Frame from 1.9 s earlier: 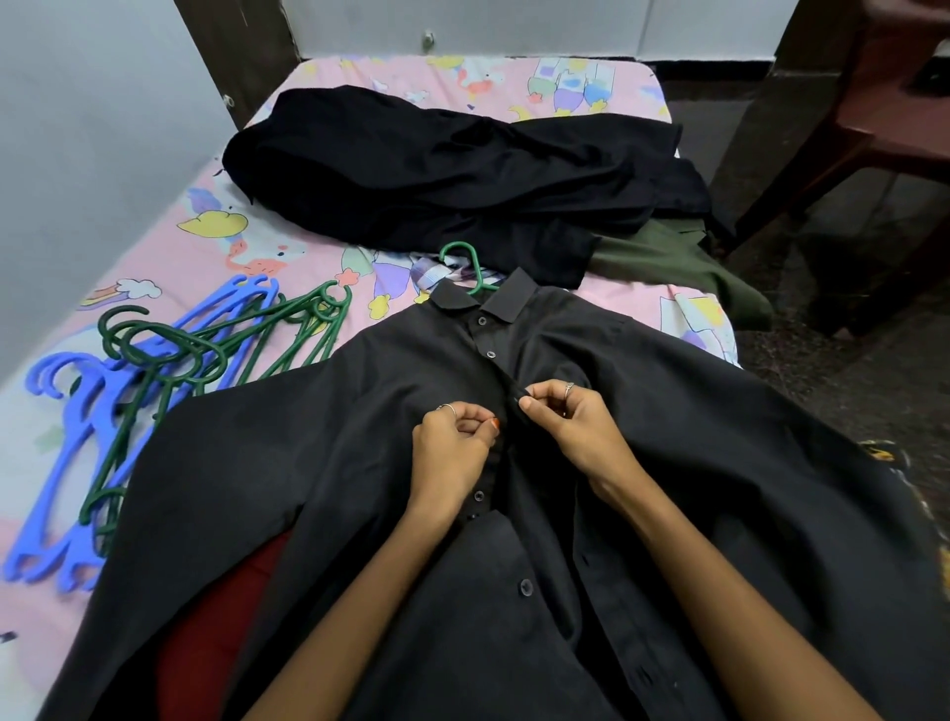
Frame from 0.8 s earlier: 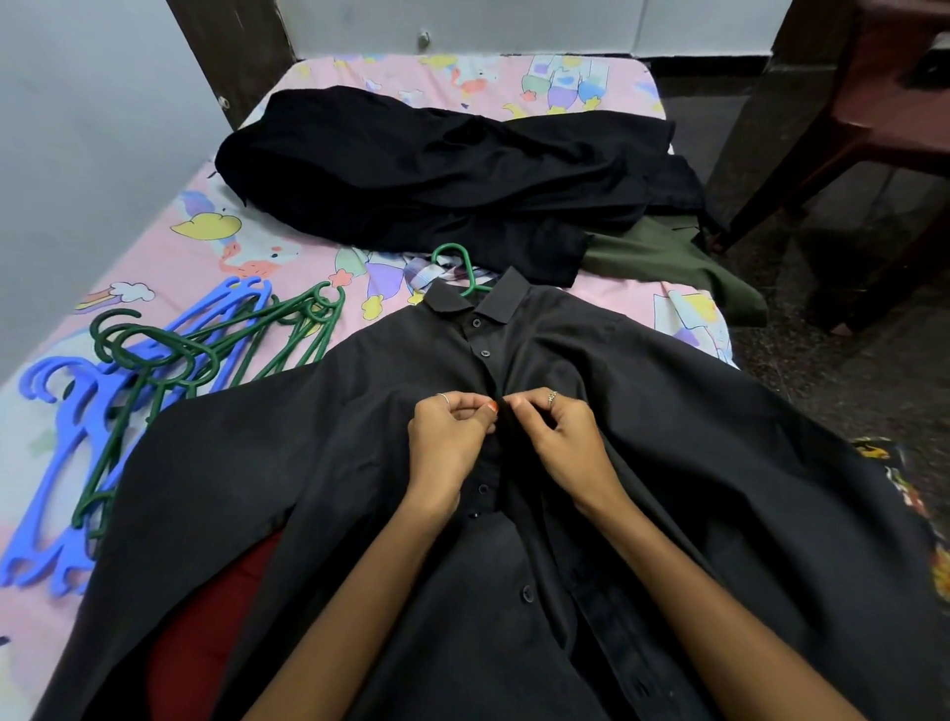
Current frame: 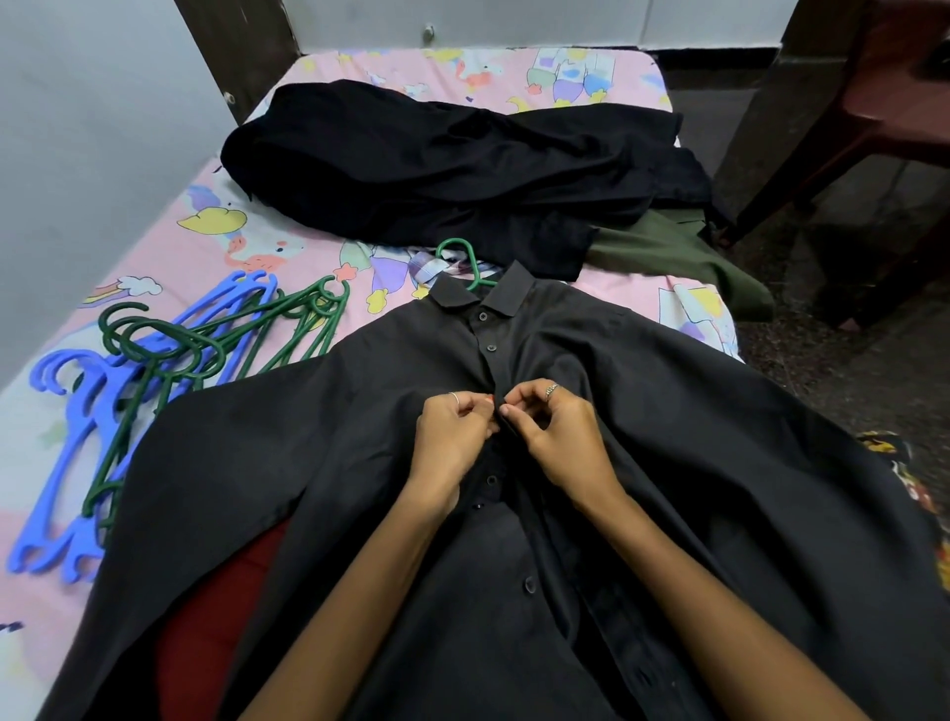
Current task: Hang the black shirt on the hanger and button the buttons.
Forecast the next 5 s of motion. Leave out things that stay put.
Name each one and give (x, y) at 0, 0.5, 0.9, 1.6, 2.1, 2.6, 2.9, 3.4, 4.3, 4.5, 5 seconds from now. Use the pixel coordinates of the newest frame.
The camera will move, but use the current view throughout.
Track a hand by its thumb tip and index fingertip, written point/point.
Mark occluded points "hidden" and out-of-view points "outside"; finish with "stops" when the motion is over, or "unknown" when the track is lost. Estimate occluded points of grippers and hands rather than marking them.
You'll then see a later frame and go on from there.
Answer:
black button-up shirt: (511, 473) (512, 475) (516, 474) (517, 475) (515, 480) (536, 471) (539, 487) (545, 485) (533, 492) stops
left hand: (485, 398)/(501, 406) (492, 393)/(501, 397) (502, 392)/(514, 396) (503, 397)/(509, 399) (517, 355)/(518, 359) (536, 363)/(535, 371) (500, 440)/(512, 434) (506, 449)/(510, 450) (509, 418)/(515, 403) (513, 416)/(516, 403) (524, 414)/(517, 418)
right hand: (505, 408)/(504, 408) (507, 405)/(507, 404) (517, 396)/(512, 396) (515, 398)/(515, 397) (523, 470)/(555, 424) (567, 422)/(576, 429) (580, 428)/(573, 434) (565, 434)/(572, 436) (521, 416)/(524, 409) (528, 412)/(519, 414) (547, 406)/(529, 419)

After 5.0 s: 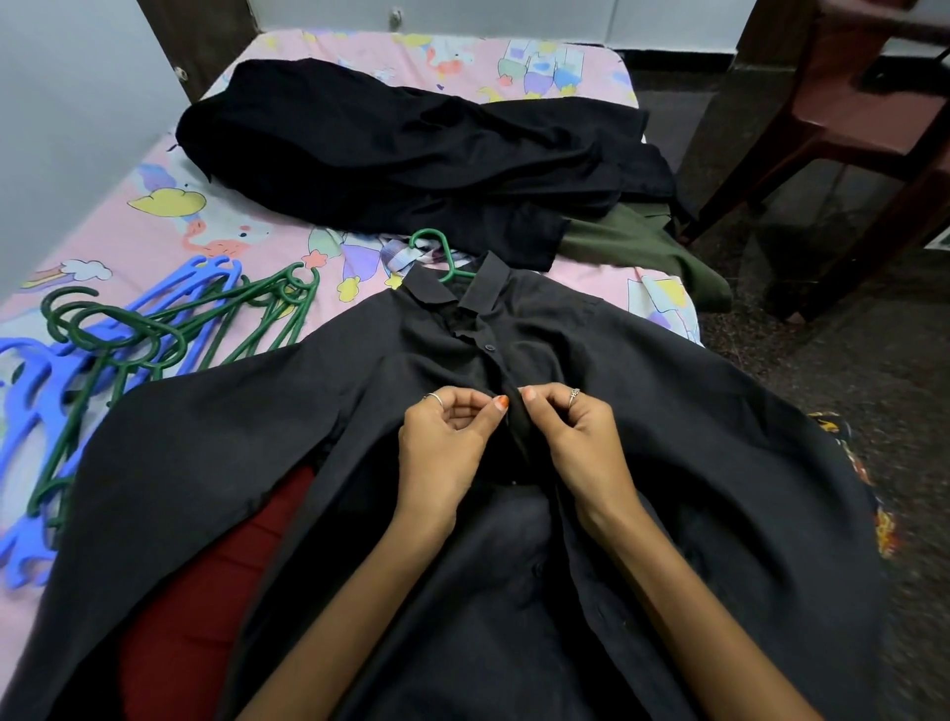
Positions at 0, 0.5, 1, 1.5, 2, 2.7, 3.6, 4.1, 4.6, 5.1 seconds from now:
left hand: (503, 399)/(496, 402) (502, 399)/(505, 399) (499, 383)/(513, 400) (505, 385)/(520, 401) (504, 375)/(514, 392) (531, 321)/(527, 344) (501, 394)/(508, 401) (505, 419)/(502, 416) (508, 428)/(503, 426) (526, 414)/(524, 404)
right hand: (525, 390)/(508, 403) (515, 398)/(507, 399) (516, 400)/(508, 401) (512, 404)/(512, 400) (525, 389)/(518, 386) (507, 418)/(560, 394) (567, 412)/(561, 411) (564, 419)/(558, 414) (576, 399)/(570, 399) (536, 402)/(547, 400)

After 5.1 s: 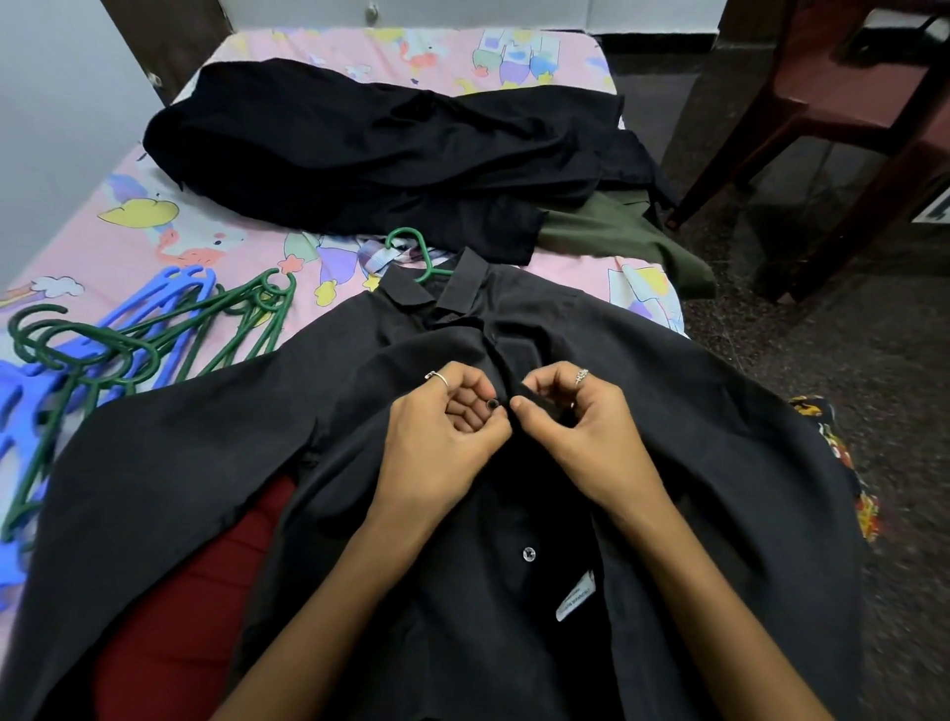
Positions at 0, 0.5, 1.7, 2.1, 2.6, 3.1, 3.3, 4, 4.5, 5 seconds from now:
black button-up shirt: (502, 473) (504, 478) (511, 482) (512, 484) (516, 480) (523, 482) (526, 483) (501, 479) (491, 480) (500, 506)
left hand: (500, 414)/(496, 404) (502, 403)/(509, 396) (505, 406)/(513, 403) (510, 411)/(518, 406) (519, 401)/(523, 404) (513, 398)/(498, 383) (518, 395)/(505, 391) (524, 382)/(514, 373) (547, 339)/(546, 332) (531, 450)/(530, 453)
right hand: (510, 401)/(519, 399) (516, 403)/(516, 394) (525, 415)/(516, 410) (518, 422)/(521, 419) (518, 417)/(527, 418) (526, 414)/(530, 409) (534, 408)/(534, 408) (535, 387)/(548, 391) (576, 444)/(588, 425) (592, 453)/(583, 452)

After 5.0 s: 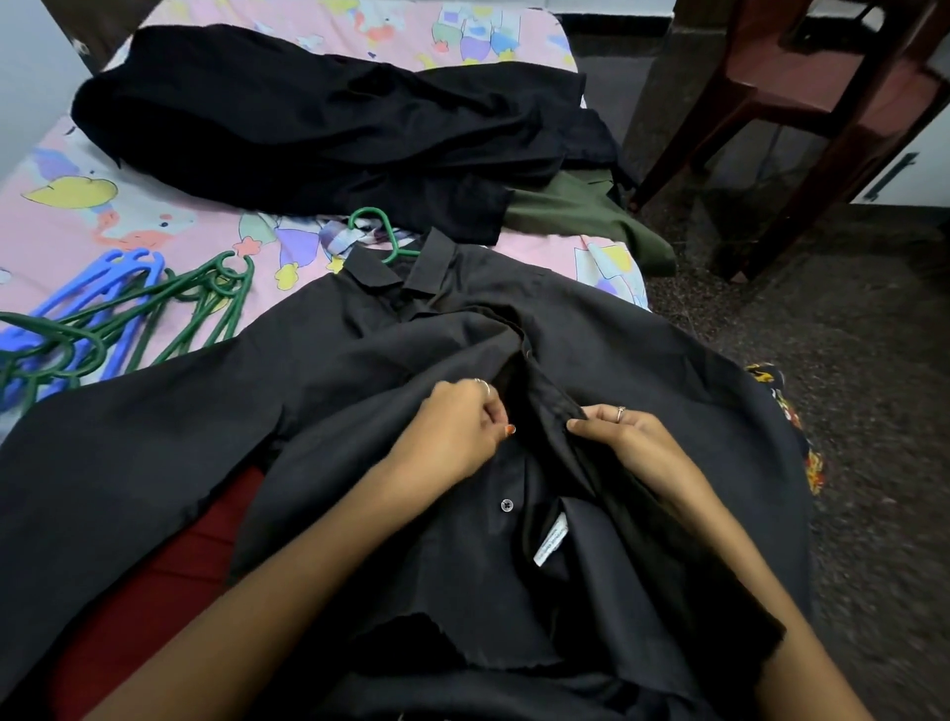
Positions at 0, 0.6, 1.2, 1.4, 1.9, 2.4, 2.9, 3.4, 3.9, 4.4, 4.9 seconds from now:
black button-up shirt: (475, 483) (514, 459) (506, 452) (510, 455) (514, 457) (511, 452) (503, 453) (501, 453) (501, 454) (493, 456) (484, 465)
left hand: (504, 427)/(503, 430) (509, 438)/(508, 435) (497, 416)/(507, 410) (512, 415)/(526, 398) (510, 404)/(527, 384) (521, 393)/(517, 383) (513, 392)/(515, 382) (515, 387)/(522, 376) (503, 371)/(490, 363) (494, 366)/(479, 367) (519, 354)/(501, 352)
right hand: (563, 427)/(554, 426) (567, 421)/(572, 423) (548, 403)/(560, 405) (527, 401)/(533, 399) (521, 397)/(528, 398) (532, 397)/(526, 390) (535, 380)/(516, 384) (524, 388)/(521, 387) (519, 392)/(524, 390) (513, 385)/(513, 380) (534, 361)/(552, 366)

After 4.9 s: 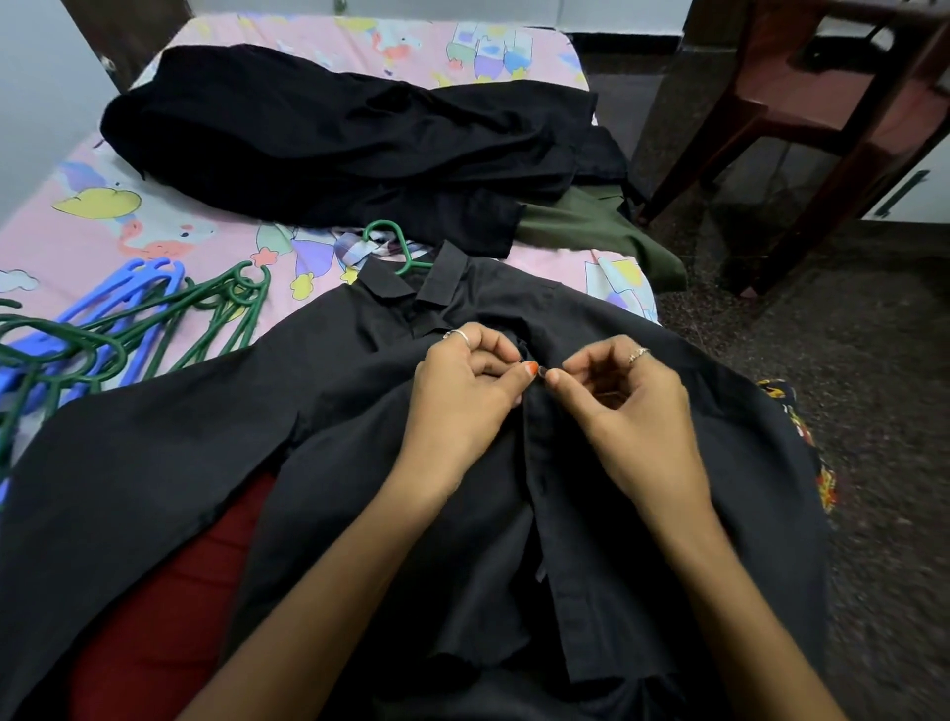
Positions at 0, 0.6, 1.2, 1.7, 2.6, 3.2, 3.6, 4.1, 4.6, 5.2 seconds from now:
black button-up shirt: (497, 476) (504, 482) (514, 497) (516, 488) (519, 485) (515, 480) (506, 482) stops
left hand: (533, 366)/(515, 363) (547, 353)/(541, 352) (559, 443)/(549, 398) (499, 468)/(533, 454) (510, 443)/(517, 447) (513, 433)/(535, 422) (514, 429)/(524, 419) (518, 431)/(528, 421) (525, 427)/(525, 419) (520, 428)/(530, 426)
right hand: (547, 373)/(565, 378) (545, 460)/(582, 439) (582, 459)/(583, 445) (600, 469)/(580, 462) (581, 447)/(580, 459) (556, 419)/(571, 438) (522, 428)/(538, 433) (524, 431)/(528, 426) (549, 414)/(533, 451) (530, 427)/(529, 435)

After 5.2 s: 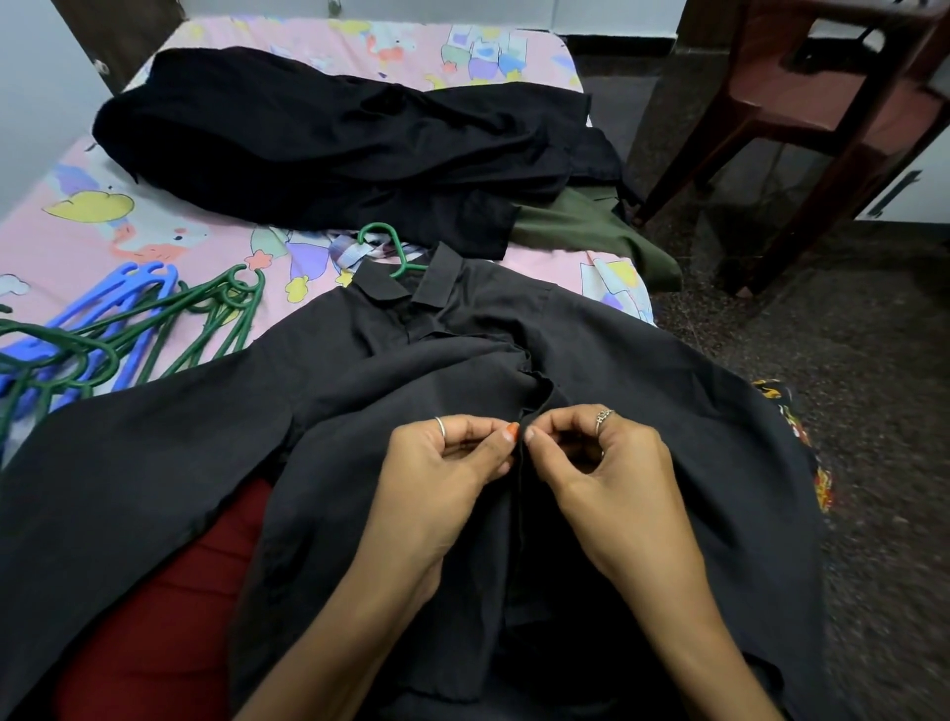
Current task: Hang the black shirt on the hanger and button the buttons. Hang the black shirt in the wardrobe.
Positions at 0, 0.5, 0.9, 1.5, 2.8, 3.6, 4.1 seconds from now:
black button-up shirt: (502, 485) (499, 486) (501, 486) (482, 488) (408, 407) outside outside
green plastic hanger: (404, 265) (404, 265) (404, 265) (404, 265) (407, 245) hidden hidden
left hand: (515, 431)/(525, 429) (526, 426)/(529, 426) (514, 403)/(525, 417) (495, 425)/(502, 424) (292, 318)/(276, 329) unknown
right hand: (525, 429)/(524, 437) (524, 436)/(523, 426) (528, 426)/(526, 418) (501, 440)/(508, 430) (424, 264)/(435, 260) unknown

